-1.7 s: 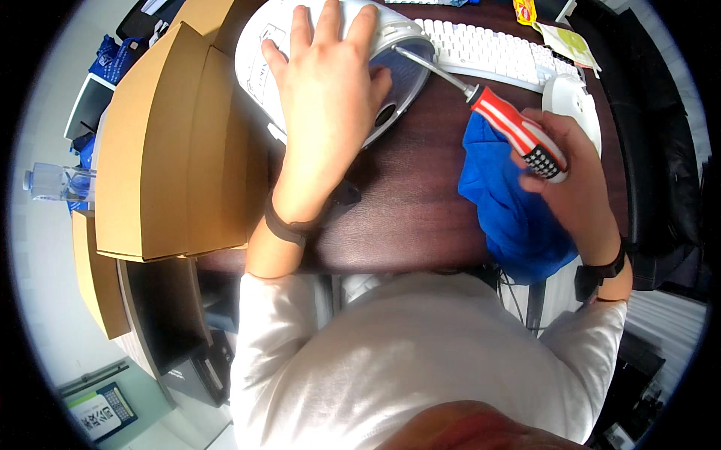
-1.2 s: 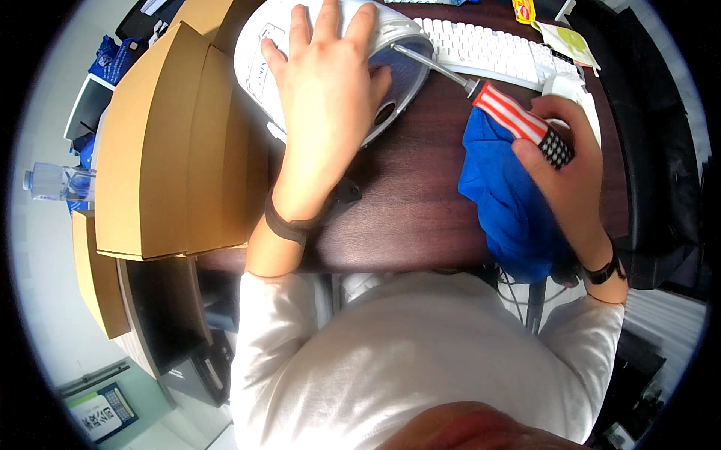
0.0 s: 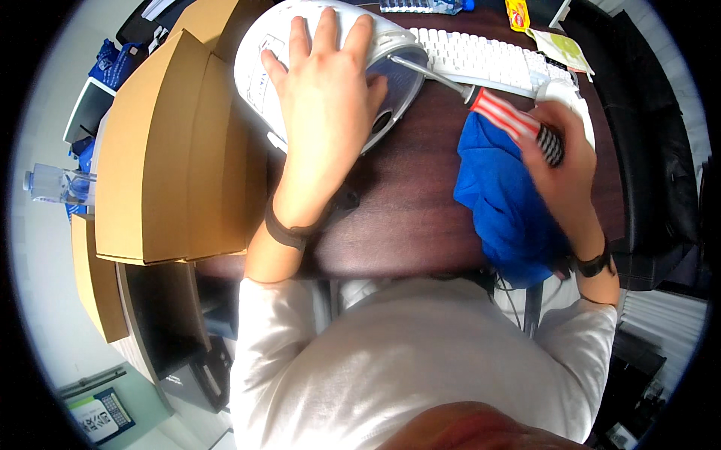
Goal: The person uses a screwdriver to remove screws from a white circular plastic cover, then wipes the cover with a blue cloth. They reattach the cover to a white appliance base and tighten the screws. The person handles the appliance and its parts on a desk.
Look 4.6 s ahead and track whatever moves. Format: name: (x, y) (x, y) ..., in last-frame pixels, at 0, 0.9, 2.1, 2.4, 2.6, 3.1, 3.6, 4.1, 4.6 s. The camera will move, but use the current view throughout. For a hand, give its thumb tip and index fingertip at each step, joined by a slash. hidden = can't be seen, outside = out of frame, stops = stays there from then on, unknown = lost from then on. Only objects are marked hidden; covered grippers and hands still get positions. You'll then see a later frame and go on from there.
screwdriver with stars-and-stripes handle: (493, 109) (488, 117) (487, 111) (483, 118) (486, 121) (489, 111) (486, 115) (482, 123) (497, 106)
right hand: (518, 134)/(538, 105) (524, 144)/(523, 115) (507, 141)/(513, 117) (505, 154)/(500, 128) (522, 151)/(507, 128) (511, 143)/(526, 115) (535, 120)/(505, 135) (499, 184)/(519, 116) (547, 127)/(541, 107)

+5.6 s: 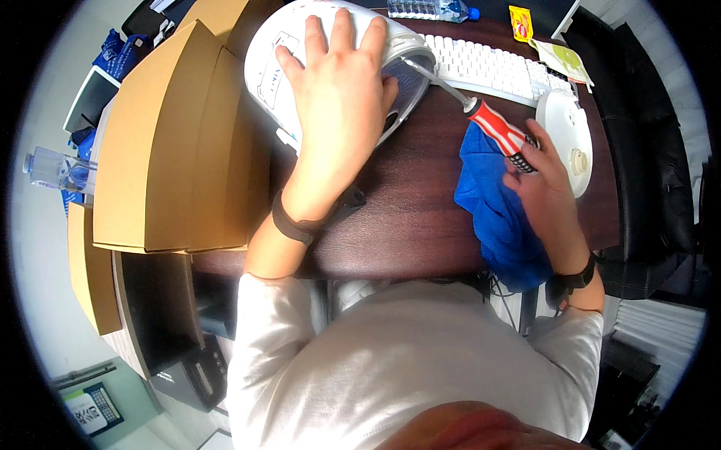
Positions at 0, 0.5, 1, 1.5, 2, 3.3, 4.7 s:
screwdriver with stars-and-stripes handle: (487, 118) (481, 131) (490, 152) (480, 152) (500, 133) (477, 147) (481, 136)
white round appliance with metal plate: (339, 72) (340, 73) (343, 77) (344, 79) (351, 74) (360, 74) hidden
left hand: (387, 75)/(390, 21) (385, 76)/(388, 20) (389, 74)/(390, 19) (381, 73)/(379, 20) (396, 74)/(385, 23) (398, 61)/(376, 24) unknown
right hand: (536, 135)/(519, 127) (538, 146)/(501, 141) (535, 163)/(518, 152) (518, 160)/(510, 147) (540, 158)/(529, 145) (519, 154)/(489, 162) (525, 149)/(498, 149)

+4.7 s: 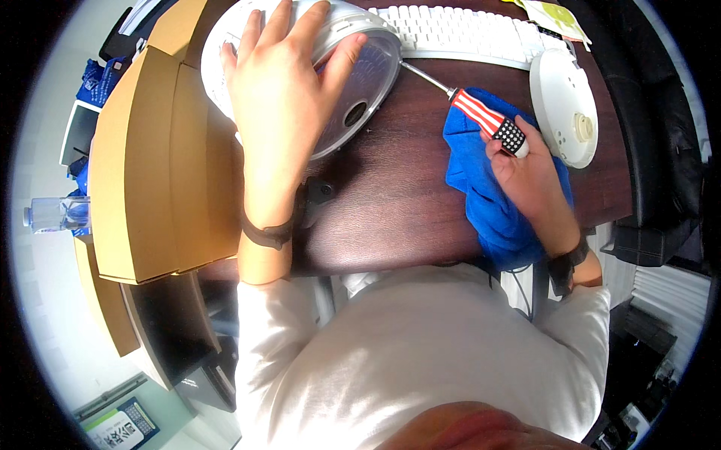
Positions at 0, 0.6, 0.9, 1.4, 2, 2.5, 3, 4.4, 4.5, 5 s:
right hand: (521, 118)/(490, 120) (503, 126)/(495, 119) (508, 126)/(497, 115) (505, 126)/(487, 130) (498, 133)/(507, 111) (505, 124)/(482, 128) (494, 136)/(484, 129) (511, 118)/(484, 126) (517, 113)/(492, 114) (517, 114)/(496, 111)

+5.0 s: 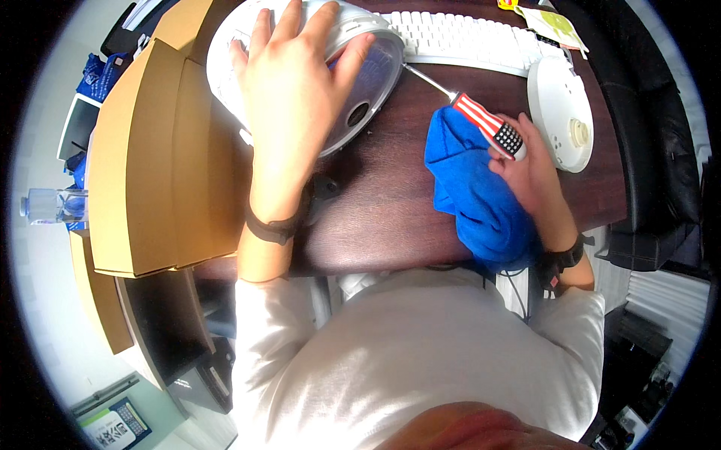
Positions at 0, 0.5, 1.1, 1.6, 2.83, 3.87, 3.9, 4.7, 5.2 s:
screwdriver with stars-and-stripes handle: (471, 110) (469, 116) (468, 114) (469, 111) (466, 116) (462, 126) stops
white round appliance with metal plate: (306, 70) (308, 69) (335, 71) (318, 67) (316, 68) (299, 87) (298, 90) (304, 93) (313, 86)
small silver screw: (404, 64) (406, 64) (404, 63) (403, 64) (402, 64) (404, 112) (402, 112) (402, 99) (404, 104)
left hand: (374, 41)/(338, 5) (375, 41)/(341, 5) (363, 36)/(331, 2) (372, 36)/(341, 3) (372, 40)/(337, 3) (345, 64)/(313, 19) (343, 71)/(312, 27) (301, 157)/(223, 131) (289, 149)/(236, 113)
right hand: (515, 118)/(495, 116) (508, 122)/(485, 123) (510, 128)/(497, 123) (494, 126)/(495, 119) (502, 124)/(486, 123) (495, 142)/(493, 122) (494, 142)/(491, 122) (477, 143)/(482, 127) (476, 142)/(480, 131)

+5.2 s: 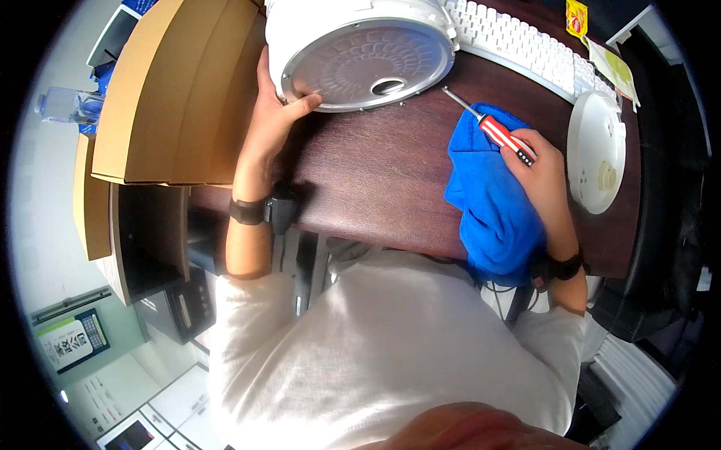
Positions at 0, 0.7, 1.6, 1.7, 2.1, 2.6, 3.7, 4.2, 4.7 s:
screwdriver with stars-and-stripes handle: (495, 130) (487, 133) (490, 146) (490, 149) (476, 143) (465, 151) (470, 137) (470, 136) (480, 116)
white round appliance with metal plate: (359, 42) (367, 38) (354, 35) (354, 35) (354, 35) (354, 35) (333, 42) (338, 39) (345, 34)
small silver screw: (445, 88) (440, 91) (428, 102) (422, 107) (401, 99) (390, 110) (387, 129) stops
left hand: (317, 97)/(274, 50) (316, 92)/(302, 50) (282, 78)/(248, 58) (268, 86)/(259, 81) (375, 122)/(378, 107) (386, 116)/(390, 122) (312, 69)/(251, 38) (306, 63)/(253, 43) (312, 61)/(265, 42)
right hand: (506, 148)/(513, 139) (508, 145)/(500, 151) (514, 150)/(503, 158) (515, 152)/(503, 159) (504, 149)/(493, 152) (491, 155)/(481, 161) (489, 158)/(485, 155) (489, 153)/(481, 151) (487, 136)/(493, 126)

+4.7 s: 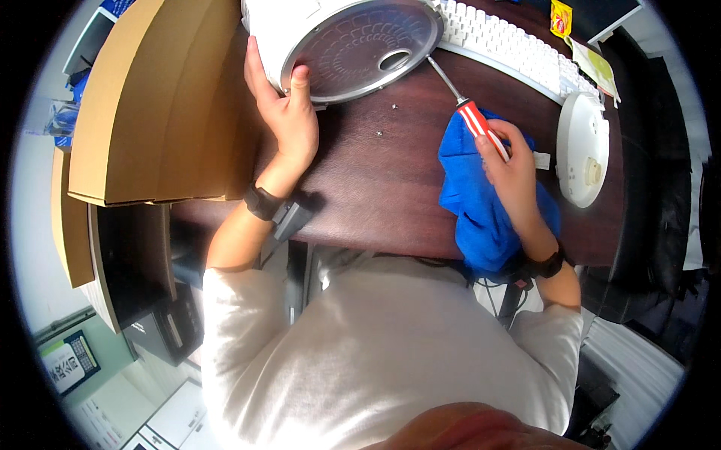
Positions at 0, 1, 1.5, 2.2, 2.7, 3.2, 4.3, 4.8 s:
white round appliance with metal plate: (342, 34) (344, 27) (344, 28) (344, 21) (347, 21) (346, 20) (351, 35) (346, 25)
left hand: (303, 63)/(251, 42) (302, 63)/(246, 45) (305, 64)/(247, 45) (312, 60)/(253, 36) (307, 56)/(245, 35) (309, 59)/(246, 37) (314, 60)/(258, 39) (315, 84)/(282, 51)
right hand: (480, 139)/(485, 127) (501, 135)/(481, 122) (513, 124)/(493, 121) (515, 125)/(495, 119) (487, 146)/(490, 122) (507, 133)/(482, 122) (509, 125)/(488, 115) (495, 124)/(479, 116)

